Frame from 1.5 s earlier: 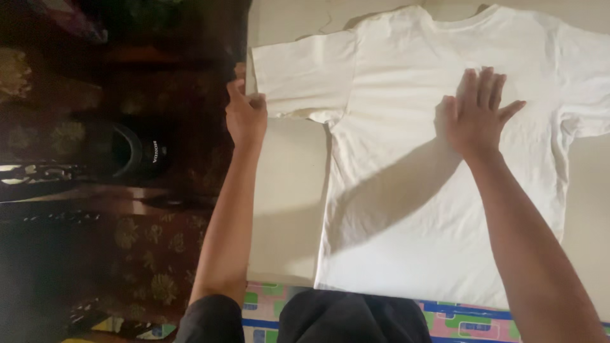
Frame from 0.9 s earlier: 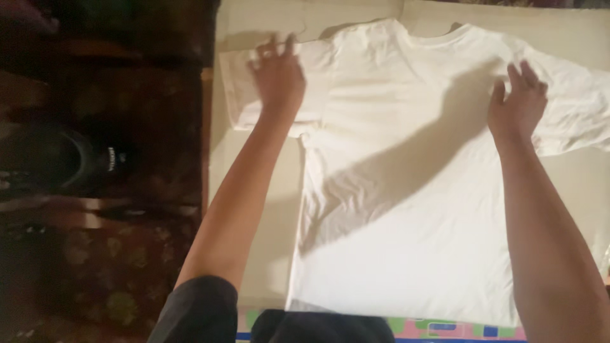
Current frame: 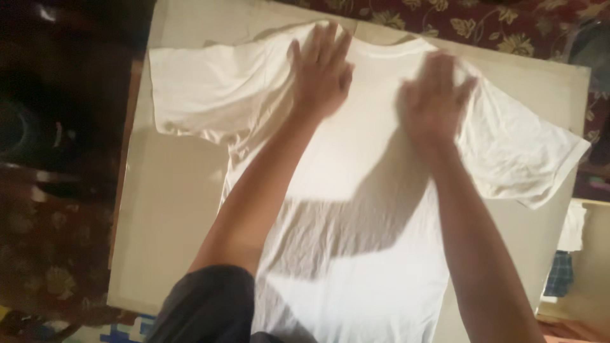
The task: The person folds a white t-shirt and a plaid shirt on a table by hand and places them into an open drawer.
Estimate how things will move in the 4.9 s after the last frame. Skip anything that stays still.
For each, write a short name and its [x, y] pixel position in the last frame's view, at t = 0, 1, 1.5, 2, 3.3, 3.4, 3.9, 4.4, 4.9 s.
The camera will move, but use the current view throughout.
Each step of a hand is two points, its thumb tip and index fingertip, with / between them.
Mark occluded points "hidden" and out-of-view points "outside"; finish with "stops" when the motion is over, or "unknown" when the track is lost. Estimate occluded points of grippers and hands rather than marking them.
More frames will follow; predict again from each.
white t-shirt: [355, 191] [353, 163] [360, 168] [357, 197] [356, 226] [357, 224] [340, 214] [338, 211] [342, 206]
left hand: [350, 68]/[346, 35] [218, 246]/[215, 242] [240, 263]/[228, 249] [251, 308]/[240, 283] [309, 330]/[290, 289] outside/[360, 322] [387, 333]/[388, 313] [233, 283]/[228, 264] [211, 291]/[208, 286]
right hand: [407, 85]/[438, 54] [438, 304]/[442, 304] [400, 302]/[408, 292] outside/[444, 336] outside outside outside outside outside

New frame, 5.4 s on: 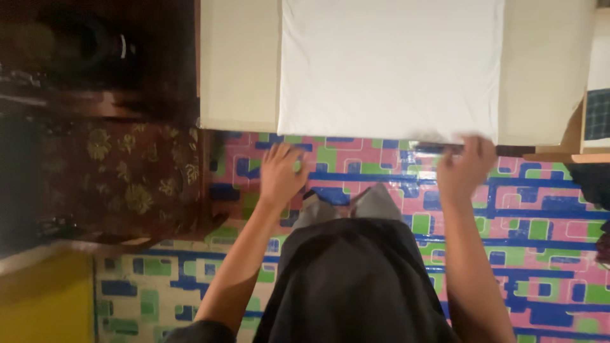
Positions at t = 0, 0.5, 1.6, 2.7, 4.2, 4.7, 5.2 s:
white t-shirt: [391, 43] [391, 43] [396, 58] [381, 53] [398, 20] [388, 46] [378, 60]
left hand: [303, 161]/[302, 155] [283, 83]/[261, 66] [297, 11]/outside [285, 23]/[285, 2] outside [298, 7]/outside [397, 18]/outside
right hand: [455, 153]/[458, 140] [437, 137]/[458, 113] outside outside outside [461, 121]/[481, 108] outside

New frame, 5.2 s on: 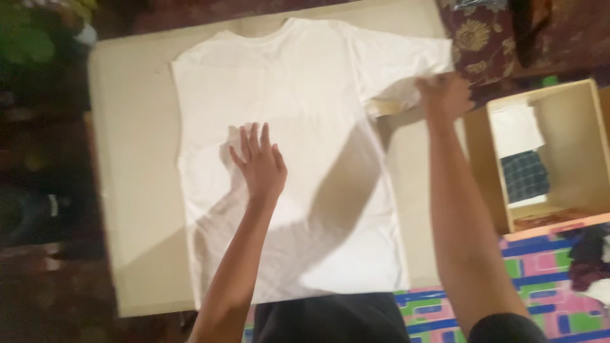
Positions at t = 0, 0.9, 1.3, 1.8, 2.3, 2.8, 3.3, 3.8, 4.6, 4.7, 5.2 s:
white t-shirt: [286, 167] [294, 159] [295, 159] [288, 161] [293, 160] [298, 161] [299, 161] [301, 163] [307, 171] [304, 175] [299, 158]
left hand: [276, 146]/[267, 125] [318, 122]/[300, 117] [317, 120]/[307, 119] [303, 119]/[294, 114] [313, 123]/[302, 106] [311, 127]/[299, 108] [307, 98]/[303, 85] [307, 98]/[305, 85] [313, 114]/[309, 94] [314, 114]/[310, 91] [314, 89]/[296, 66]
right hand: [418, 85]/[442, 83] [360, 124]/[358, 97] [355, 127]/[354, 120] [350, 130]/[345, 106] [351, 115]/[354, 98] [359, 121]/[363, 83] [358, 128]/[354, 123] [344, 127]/[340, 117] [371, 39]/[376, 36] [373, 37]/[380, 27] [358, 81]/[367, 55]

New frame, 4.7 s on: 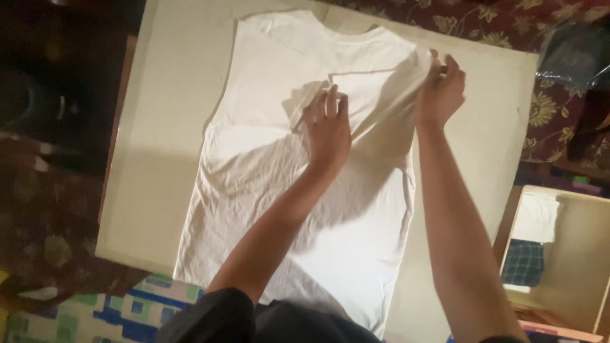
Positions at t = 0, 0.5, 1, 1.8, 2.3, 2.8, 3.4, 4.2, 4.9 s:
white t-shirt: [307, 171] [310, 153] [316, 149] [318, 148] [300, 156] [344, 136] [338, 143] [328, 205] [335, 154]
left hand: [343, 116]/[348, 92] [353, 91]/[344, 61] [341, 61]/[348, 45] [354, 132]/[344, 104] [337, 130]/[328, 104] [294, 224]/[287, 195] [238, 222]/[233, 216] [204, 279]/[211, 272] [210, 64]/[217, 54]
right hand: [434, 63]/[445, 56] [399, 102]/[420, 79] [396, 88]/[418, 61] [344, 80]/[347, 50] [351, 163]/[361, 136] [381, 279]/[401, 264] [408, 254]/[402, 245] outside/[428, 330] [496, 127]/[492, 113]

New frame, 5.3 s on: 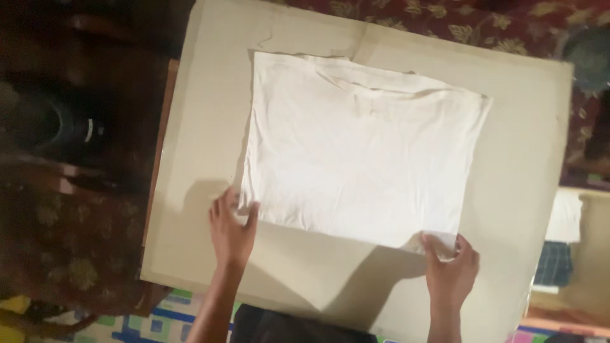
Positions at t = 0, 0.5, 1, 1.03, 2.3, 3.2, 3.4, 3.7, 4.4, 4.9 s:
white t-shirt: [360, 151] [341, 170] [338, 234] [338, 234] [338, 234] [338, 234] [338, 234] [338, 234] [338, 234] [336, 245]
left hand: [256, 207]/[233, 192] [235, 213]/[229, 209] [286, 202]/[291, 192] [292, 196]/[297, 184] [270, 180]/[260, 154] [286, 238]/[280, 210] [287, 226]/[281, 198] [254, 231]/[245, 207] [262, 185]/[257, 173] [246, 189]/[249, 180]
right hand: [424, 235]/[456, 235] [431, 254]/[445, 260] [371, 210]/[373, 203] [366, 204]/[368, 196] [442, 201]/[475, 188] [399, 250]/[419, 229] [416, 254]/[439, 235] [454, 265]/[479, 249] [258, 288]/[278, 258] [256, 275]/[265, 262]

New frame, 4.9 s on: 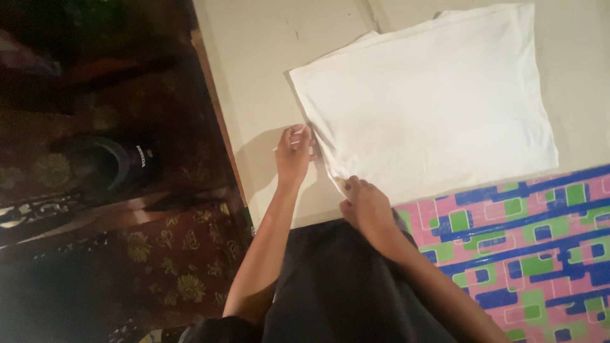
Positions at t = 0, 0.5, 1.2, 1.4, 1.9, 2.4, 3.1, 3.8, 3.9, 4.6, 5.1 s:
white t-shirt: [427, 105] [491, 115] [539, 91] [525, 88] [494, 97] [496, 90] [487, 81] [480, 79] [478, 80] [503, 114] [482, 104]
left hand: [307, 130]/[303, 127] [362, 94]/[358, 93] [475, 197]/[456, 163] [448, 181]/[442, 166] [429, 173]/[429, 165] [422, 169]/[422, 154] [420, 160]/[416, 149] [415, 169]/[422, 150] [415, 170]/[418, 146] [431, 178]/[427, 169] [401, 125]/[379, 108]
right hand: [349, 201]/[351, 187] [414, 186]/[406, 177] [538, 163]/[553, 141] [542, 162]/[557, 143] [525, 147]/[538, 134] [517, 143]/[537, 108] [493, 148]/[494, 130] [514, 142]/[504, 134] [515, 142]/[504, 134] [545, 161]/[545, 148] [493, 93]/[521, 63]

